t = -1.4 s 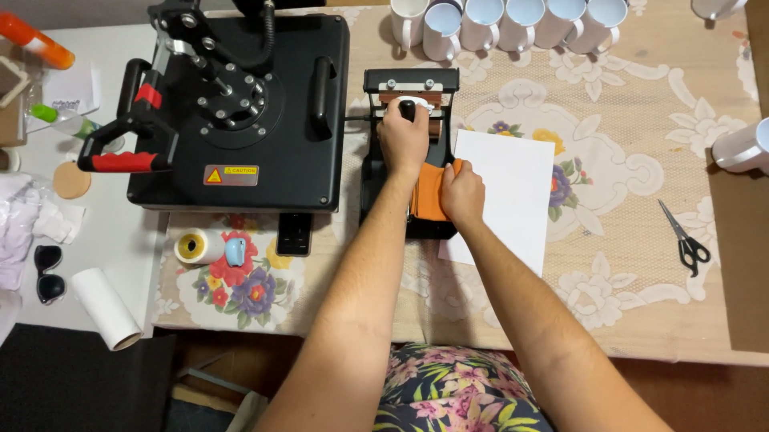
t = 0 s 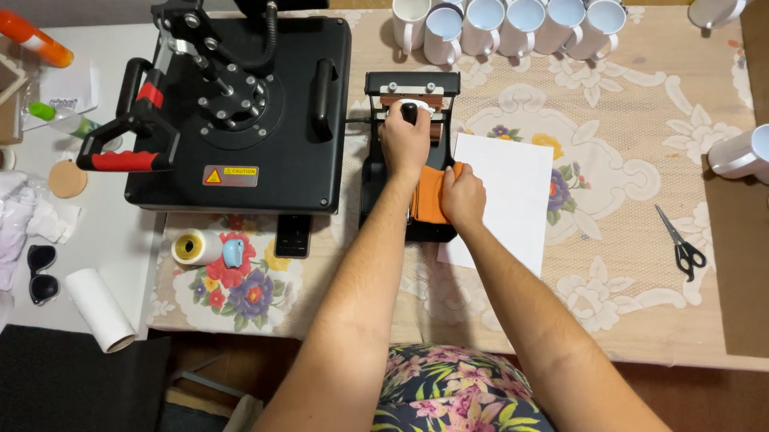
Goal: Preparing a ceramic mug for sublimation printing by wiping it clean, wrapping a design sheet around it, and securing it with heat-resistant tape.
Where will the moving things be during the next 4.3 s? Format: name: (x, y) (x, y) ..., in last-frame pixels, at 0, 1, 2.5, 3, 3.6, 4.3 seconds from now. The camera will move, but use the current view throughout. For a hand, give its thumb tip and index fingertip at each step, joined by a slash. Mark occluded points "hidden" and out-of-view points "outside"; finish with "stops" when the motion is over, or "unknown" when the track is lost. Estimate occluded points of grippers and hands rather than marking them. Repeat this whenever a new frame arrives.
orange cloth: (431, 194) (431, 195) (488, 274) (485, 267) (490, 241) (451, 257)
mug press lever with black grip: (408, 120) (407, 120) (409, 145) stops
left hand: (420, 109)/(418, 116) (420, 109)/(419, 118) (646, 412)/(694, 403) unknown
right hand: (449, 168)/(457, 174) (449, 168)/(456, 176) (490, 240)/(486, 243) (491, 229)/(488, 232) (521, 200)/(494, 204) (470, 255)/(468, 222)

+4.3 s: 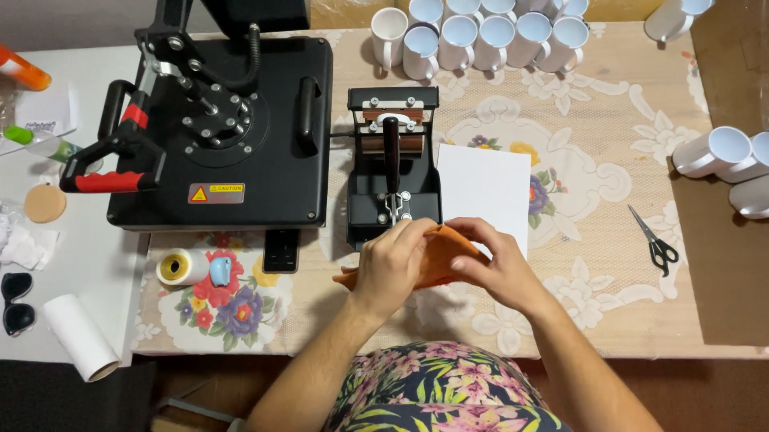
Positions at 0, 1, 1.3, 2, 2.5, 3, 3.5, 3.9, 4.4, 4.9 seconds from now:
orange cloth: (435, 257) (487, 243) (488, 229) (443, 209) (442, 208) (475, 238) (527, 199) (520, 164) (477, 162) (423, 136)
mug press lever with black grip: (392, 152) (392, 152) (392, 152) (393, 140) (388, 135) (395, 161) (381, 175) (395, 278) stops
left hand: (423, 235)/(436, 228) (505, 267)/(510, 217) (493, 246)/(497, 222) (406, 128)/(389, 108) (400, 104)/(400, 137) (405, 116)/(404, 136) (395, 153)/(396, 185) (411, 331)/(397, 334) (407, 300)/(404, 303) (415, 297)/(411, 301)
right hand: (453, 254)/(450, 223) (471, 225)/(462, 206) (485, 220)/(479, 216) (433, 195)/(456, 189) (429, 193)/(446, 197) (467, 195)/(464, 208) (505, 159)/(507, 164) (515, 137)/(526, 132) (482, 122)/(469, 133) (385, 130)/(386, 114)

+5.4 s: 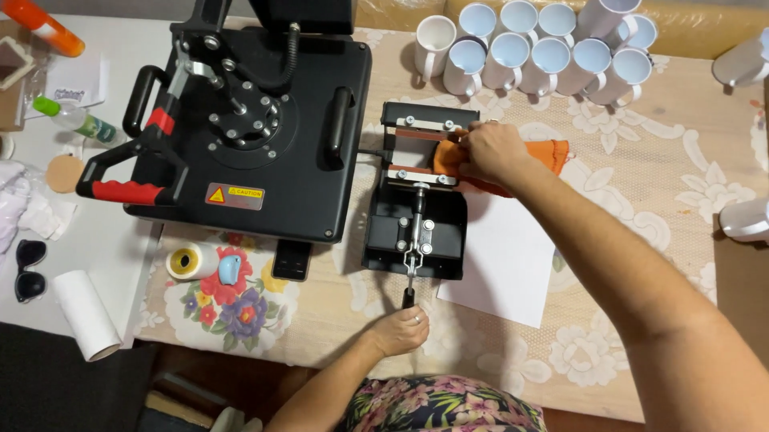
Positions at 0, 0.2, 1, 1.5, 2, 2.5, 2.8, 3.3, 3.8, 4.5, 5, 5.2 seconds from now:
orange cloth: (505, 166) (531, 186) (601, 261) (636, 313) (713, 314) (705, 296) (699, 295) (708, 297) (629, 303) (598, 275) (536, 278) (539, 236)
white ceramic mug: (466, 162) (503, 194) (553, 253) (609, 274) outside outside outside outside outside stops
brown glossy heat-resistant sheet: hidden (479, 190) (513, 214) (513, 214) (513, 214) (513, 214) (513, 214) (513, 214) (513, 214) (524, 251) stops
left hand: (424, 321)/(420, 327) (425, 321)/(417, 329) (425, 328)/(416, 328) (429, 324)/(420, 332) (430, 323)/(419, 330) (429, 322)/(420, 330) (430, 321)/(421, 330) (431, 322)/(422, 330) (497, 269)/(482, 264) (523, 324)/(518, 321) (521, 340)/(518, 310) (519, 338)/(520, 307)
right hand: (456, 165)/(469, 154) (505, 181)/(509, 166) (588, 243)/(578, 233) (640, 296)/(640, 298) (752, 300)/(757, 312) (750, 280)/(754, 293) (739, 274)/(746, 286) (744, 284)/(758, 293) (652, 279)/(652, 272) (572, 272)/(573, 257) (517, 289)/(501, 272) (518, 239)/(505, 226)

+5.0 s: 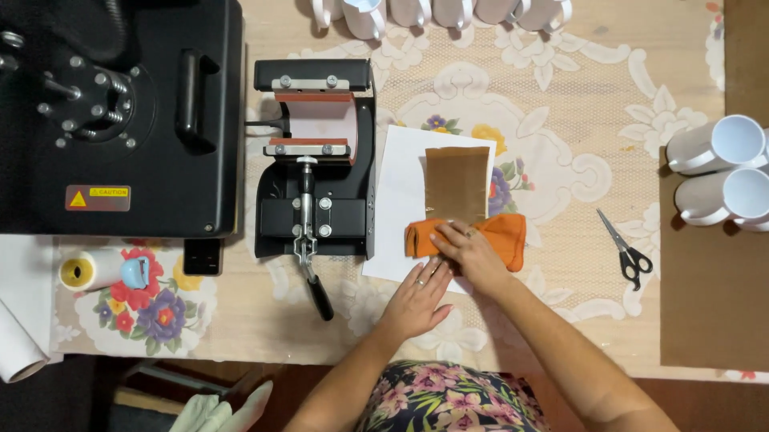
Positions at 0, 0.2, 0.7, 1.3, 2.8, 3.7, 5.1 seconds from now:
orange cloth: (469, 240) (471, 192) (552, 113) (541, 256) (466, 213) (459, 231) (454, 198)
left hand: (453, 307)/(450, 276) (451, 305)/(450, 273) (449, 304)/(450, 270) (528, 314)/(517, 273) (468, 213)/(468, 220) (495, 154)/(473, 167) (473, 317)/(470, 283)
right hand: (449, 254)/(431, 237) (450, 199)/(435, 186) (564, 120)/(563, 94) (533, 250)/(528, 233) (479, 237)/(471, 201) (449, 252)/(433, 231) (453, 214)/(434, 191)

